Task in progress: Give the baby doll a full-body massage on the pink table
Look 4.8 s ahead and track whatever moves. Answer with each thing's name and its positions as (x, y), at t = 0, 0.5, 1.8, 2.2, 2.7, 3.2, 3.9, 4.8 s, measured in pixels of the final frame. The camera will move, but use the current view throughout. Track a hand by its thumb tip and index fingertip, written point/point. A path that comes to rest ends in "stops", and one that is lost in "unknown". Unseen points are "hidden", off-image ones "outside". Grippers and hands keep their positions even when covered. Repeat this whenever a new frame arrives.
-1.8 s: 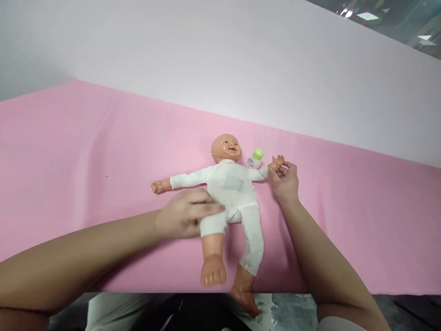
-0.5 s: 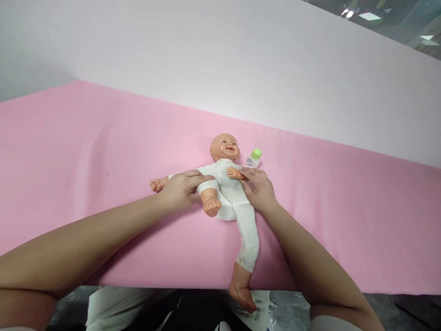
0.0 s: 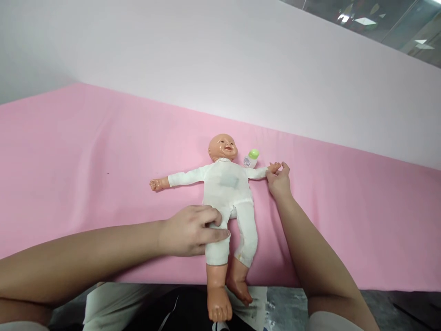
left hand: (220, 243)/(228, 235) (212, 246)/(231, 243) (215, 183)/(202, 161) (213, 184)/(212, 169) (213, 187)/(221, 175) (200, 169)/(186, 147) (217, 192)/(224, 173) (198, 164)/(189, 145)
right hand: (267, 170)/(280, 161) (252, 184)/(255, 168) (248, 207)/(245, 197) (240, 205)/(234, 191) (229, 221)/(230, 189) (234, 300)/(233, 256) (231, 221)/(232, 198) (228, 299)/(227, 259)

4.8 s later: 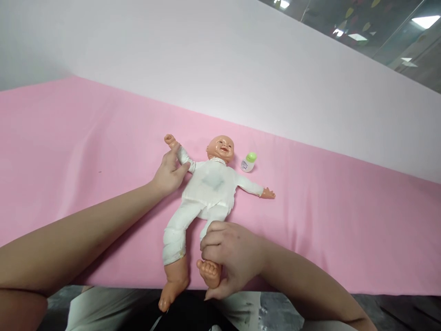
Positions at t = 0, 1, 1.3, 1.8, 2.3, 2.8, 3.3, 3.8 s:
left hand: (188, 164)/(181, 144) (195, 171)/(192, 154) (191, 169)/(184, 149) (200, 185)/(206, 170) (199, 180)/(202, 165) (186, 164)/(176, 144) (202, 193)/(211, 174) (186, 161)/(180, 143)
right hand: (205, 310)/(209, 265) (212, 245)/(212, 222) (204, 300)/(205, 257) (208, 246)/(210, 222) (205, 257)/(210, 219) (198, 315)/(201, 270) (216, 217)/(216, 198) (203, 290)/(207, 243)

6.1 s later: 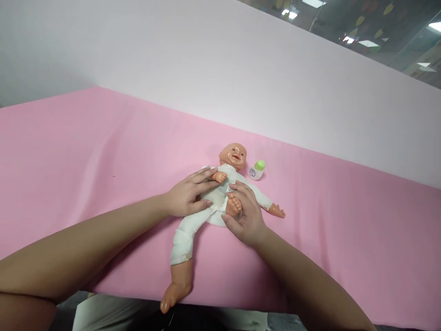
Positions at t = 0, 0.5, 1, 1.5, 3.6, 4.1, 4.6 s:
baby doll with white cloth body: (222, 196) (219, 195) (220, 194) (222, 191) (205, 195) (212, 188) (220, 177)
right hand: (223, 214)/(226, 197) outside/(194, 284) (190, 315)/(196, 277) (231, 197)/(239, 181) (224, 207)/(226, 183) (231, 200)/(229, 194) (220, 205)/(235, 179)

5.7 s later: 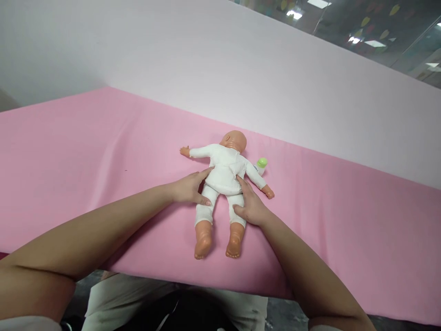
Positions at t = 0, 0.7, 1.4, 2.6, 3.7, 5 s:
baby doll with white cloth body: (225, 173) (225, 175) (223, 183) (221, 188) (221, 194) (222, 194)
left hand: (213, 203)/(220, 168) (219, 206)/(228, 190) (214, 197)/(218, 186) (220, 200)/(223, 198) (219, 189)/(221, 189) (219, 196)/(225, 171)
right hand: (236, 207)/(236, 176) (231, 202)/(229, 195) (230, 205)/(225, 199) (232, 200)/(229, 203) (229, 201)/(226, 195) (229, 199)/(233, 176)

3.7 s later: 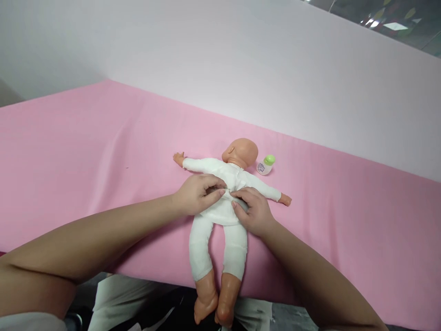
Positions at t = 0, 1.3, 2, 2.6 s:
left hand: (223, 191)/(226, 190) (223, 196)/(230, 170) (213, 174)/(202, 183) (220, 185)/(228, 176)
right hand: (234, 203)/(230, 196) (234, 200)/(238, 175) (240, 190)/(242, 177) (233, 197)/(234, 174)

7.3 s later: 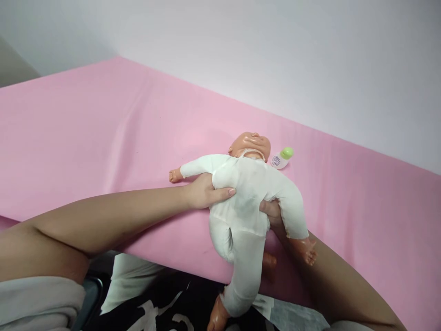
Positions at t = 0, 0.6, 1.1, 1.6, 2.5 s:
baby doll with white cloth body: (243, 197) (244, 194) (240, 186) (238, 180) (236, 175)
left hand: (236, 193)/(238, 184) (238, 184)/(236, 178) (233, 181)/(231, 183) (229, 177)/(213, 178) (219, 196)/(230, 169)
right hand: (251, 195)/(239, 191) (262, 185)/(243, 181) (260, 177)/(249, 186) (258, 184)/(257, 182) (244, 208)/(244, 174)

